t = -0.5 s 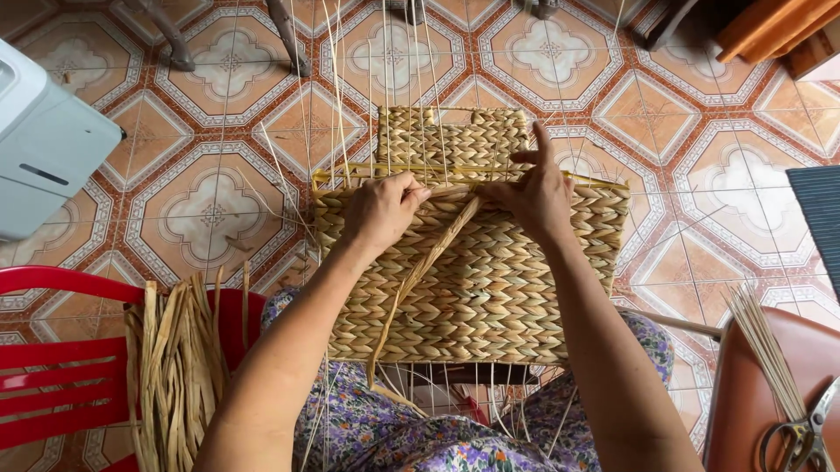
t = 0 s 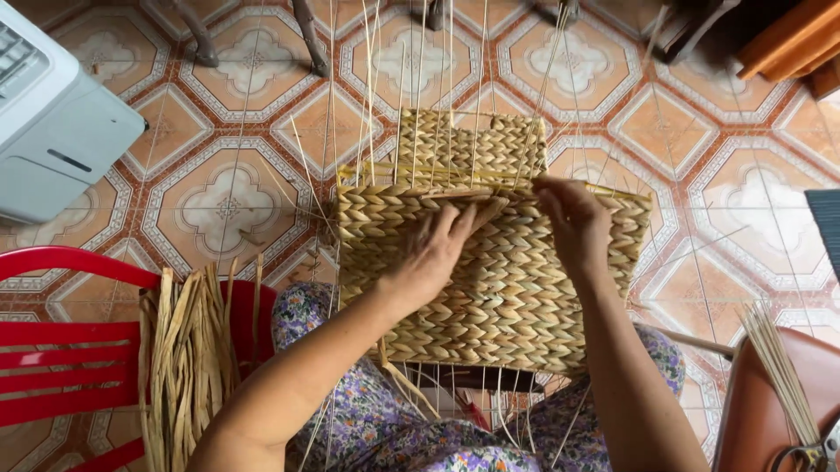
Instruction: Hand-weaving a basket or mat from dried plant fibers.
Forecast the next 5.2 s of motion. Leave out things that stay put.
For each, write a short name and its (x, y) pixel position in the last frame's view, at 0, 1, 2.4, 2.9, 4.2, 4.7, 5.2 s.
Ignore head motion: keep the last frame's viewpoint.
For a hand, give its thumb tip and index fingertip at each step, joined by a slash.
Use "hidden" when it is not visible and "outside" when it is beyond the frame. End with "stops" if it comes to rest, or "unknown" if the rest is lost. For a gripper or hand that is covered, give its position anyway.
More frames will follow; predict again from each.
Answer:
long twisted dried fiber strand: (386, 344) (363, 130) (312, 253) (311, 275) (451, 198) (359, 264) (348, 273)
left hand: (457, 247)/(468, 200) (461, 195)/(457, 192) (437, 180)/(443, 181) (448, 211)/(443, 186) (437, 176)/(431, 178) (299, 229)/(303, 218) (240, 301)/(239, 292)
right hand: (550, 185)/(544, 176) (487, 169)/(488, 166) (485, 166)/(483, 160) (468, 191)/(460, 175) (467, 169)/(475, 166) (493, 186)/(488, 170) (531, 248)/(526, 239)

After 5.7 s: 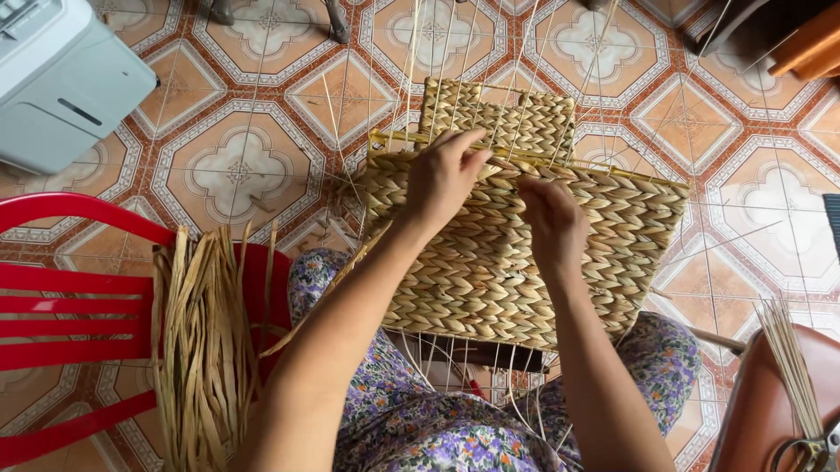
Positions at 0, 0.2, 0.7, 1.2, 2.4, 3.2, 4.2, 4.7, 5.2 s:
woven fiber basket: (514, 246) (513, 247) (515, 250) (515, 253) (513, 249) (513, 244) (500, 236) (509, 236) (511, 250)
long twisted dried fiber strand: (360, 254) (365, 252) (368, 250) (371, 245) (487, 316) (473, 320) (446, 325) stops
flat dried fiber strip: hidden hidden hidden hidden hidden hidden hidden (184, 305) (162, 285)
left hand: (486, 154)/(481, 138) (490, 149)/(484, 145) (457, 151)/(457, 159) (504, 180)/(500, 175) (487, 165)/(480, 167) (374, 183)/(377, 174) (253, 274)/(257, 275) (204, 280)/(194, 277) (153, 248)/(148, 241)
right hand: (528, 194)/(524, 187) (506, 165)/(505, 151) (514, 182)/(512, 180) (531, 158)/(526, 147) (481, 289)/(470, 276) (518, 243)/(502, 216) (506, 266)/(486, 236) (511, 267)/(490, 236) (509, 279)/(493, 244)

